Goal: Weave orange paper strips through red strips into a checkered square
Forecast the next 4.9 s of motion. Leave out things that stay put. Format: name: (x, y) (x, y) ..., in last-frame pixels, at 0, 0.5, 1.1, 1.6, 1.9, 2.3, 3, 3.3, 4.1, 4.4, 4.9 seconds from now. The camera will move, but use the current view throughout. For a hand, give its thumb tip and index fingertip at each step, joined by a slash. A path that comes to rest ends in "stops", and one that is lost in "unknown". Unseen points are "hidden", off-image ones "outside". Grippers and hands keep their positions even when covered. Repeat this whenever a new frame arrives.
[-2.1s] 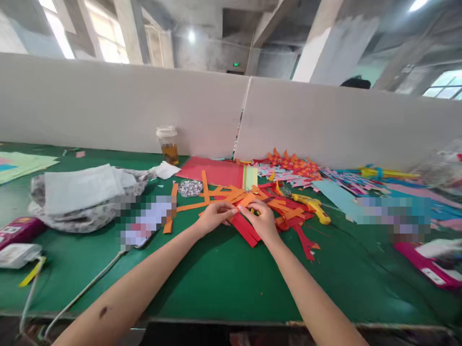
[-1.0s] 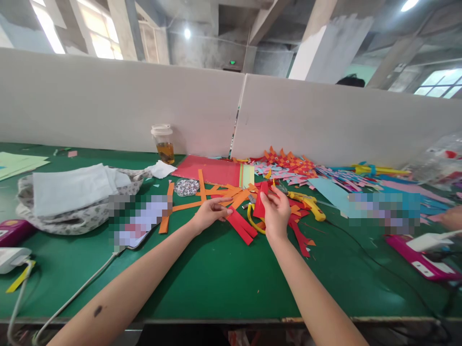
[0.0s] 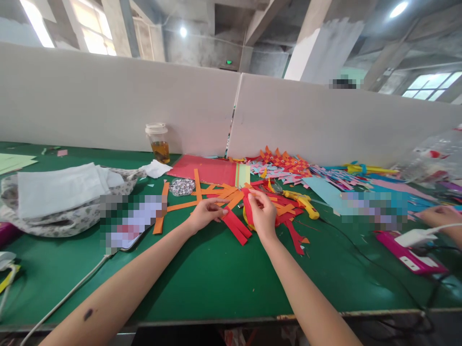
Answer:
single red paper strip: (249, 209) (243, 211) (248, 205) (251, 204) (253, 205) (252, 205) (248, 209) (247, 209) (250, 214) (251, 215) (247, 219)
right hand: (251, 195)/(249, 191) (245, 198)/(250, 186) (245, 197)/(252, 188) (255, 194)/(256, 193) (255, 195)/(253, 196) (253, 194)/(251, 196) (250, 194)/(248, 195) (250, 194)/(248, 194) (245, 198)/(246, 201) (247, 200)/(247, 203) (239, 207)/(239, 210)

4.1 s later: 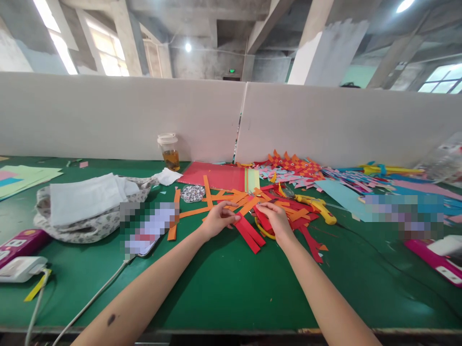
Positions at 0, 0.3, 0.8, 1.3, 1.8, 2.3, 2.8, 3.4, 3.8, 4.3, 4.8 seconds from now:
red paper strips joined to an orange strip: (248, 232) (249, 233) (249, 231) (248, 232) (248, 233) (249, 232) (247, 238) (249, 246) (250, 244) (250, 244) (251, 248)
single red paper strip: (263, 220) (263, 221) (260, 225) (258, 228) (258, 230) (258, 233) (256, 235) (257, 244) (259, 240) (258, 240) (260, 245)
left hand: (241, 216)/(237, 207) (241, 217)/(239, 207) (241, 216)/(239, 209) (241, 217)/(241, 209) (242, 217)/(240, 213) (242, 215)/(239, 215) (242, 214)/(238, 215) (244, 222)/(241, 223) (245, 223)/(242, 222) (244, 223)/(243, 222) (247, 226)/(244, 226)
right hand: (257, 204)/(258, 207) (258, 206)/(259, 208) (251, 213)/(251, 216) (249, 213)/(255, 215) (246, 214)/(259, 216) (244, 218)/(258, 218) (241, 227)/(254, 223) (244, 217)/(262, 217) (248, 212)/(266, 215) (250, 211)/(266, 214) (258, 204)/(275, 210)

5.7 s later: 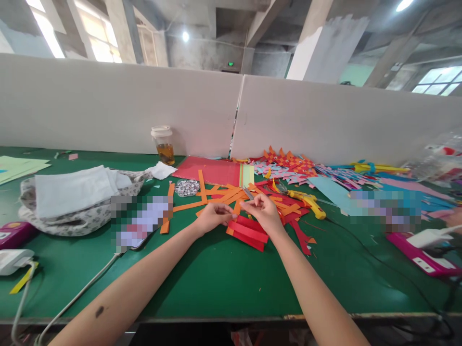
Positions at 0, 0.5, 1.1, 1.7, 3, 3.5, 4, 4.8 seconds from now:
red paper strips joined to an orange strip: (246, 232) (228, 194) (228, 192) (229, 194) (228, 197) (228, 198) (229, 197) (232, 193)
yellow-handled scissors: (253, 203) (256, 209) (270, 191) (233, 210) (234, 210) (235, 208) (236, 208) (247, 201)
left hand: (238, 217)/(233, 215) (217, 193)/(213, 193) (215, 192)/(213, 193) (219, 194)/(216, 195) (222, 198)/(221, 197) (222, 198)/(223, 196) (222, 198)/(221, 198) (219, 194)/(215, 196)
right hand: (244, 202)/(258, 205) (258, 213)/(264, 207) (260, 194)/(267, 185) (232, 214)/(240, 196) (234, 213)/(240, 195) (235, 213)/(241, 195) (236, 213)/(241, 195) (243, 205)/(251, 190)

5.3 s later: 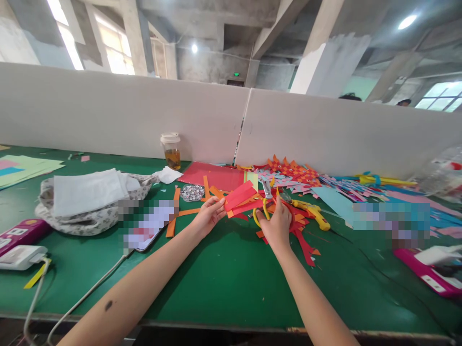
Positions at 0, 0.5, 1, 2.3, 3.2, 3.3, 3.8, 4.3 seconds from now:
red paper strips joined to an orange strip: (239, 200) (232, 199) (230, 195) (244, 202) (256, 206) (256, 206) (255, 209) (257, 211)
left hand: (223, 201)/(218, 200) (222, 199)/(214, 201) (220, 198)/(212, 199) (241, 218)/(237, 213) (243, 217)/(239, 215) (243, 217)/(239, 216) (242, 218)/(237, 218) (244, 220)/(236, 220)
right hand: (260, 209)/(276, 196) (261, 207)/(274, 197) (262, 209)/(275, 199) (245, 213)/(246, 218) (247, 212)/(252, 205) (248, 212)/(253, 205) (245, 215)/(251, 210) (245, 214)/(252, 211)

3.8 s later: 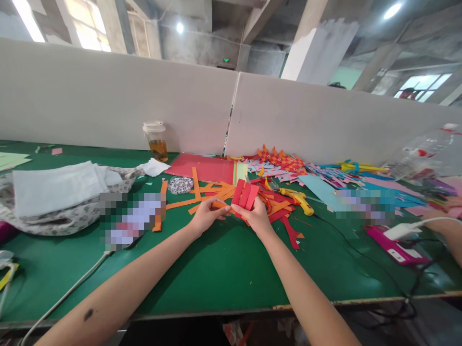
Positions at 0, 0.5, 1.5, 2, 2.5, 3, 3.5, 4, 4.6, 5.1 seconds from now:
red paper strips joined to an orange strip: (244, 198) (245, 200) (242, 198) (238, 193) (234, 195) (225, 196) (221, 197) (225, 202) (223, 198) (222, 198)

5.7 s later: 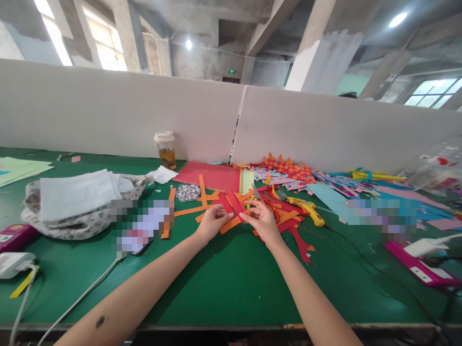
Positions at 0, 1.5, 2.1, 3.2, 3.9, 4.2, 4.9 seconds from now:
left hand: (236, 213)/(234, 210) (240, 221)/(233, 214) (239, 221)/(234, 216) (242, 225)/(239, 218) (240, 222)/(237, 214) stops

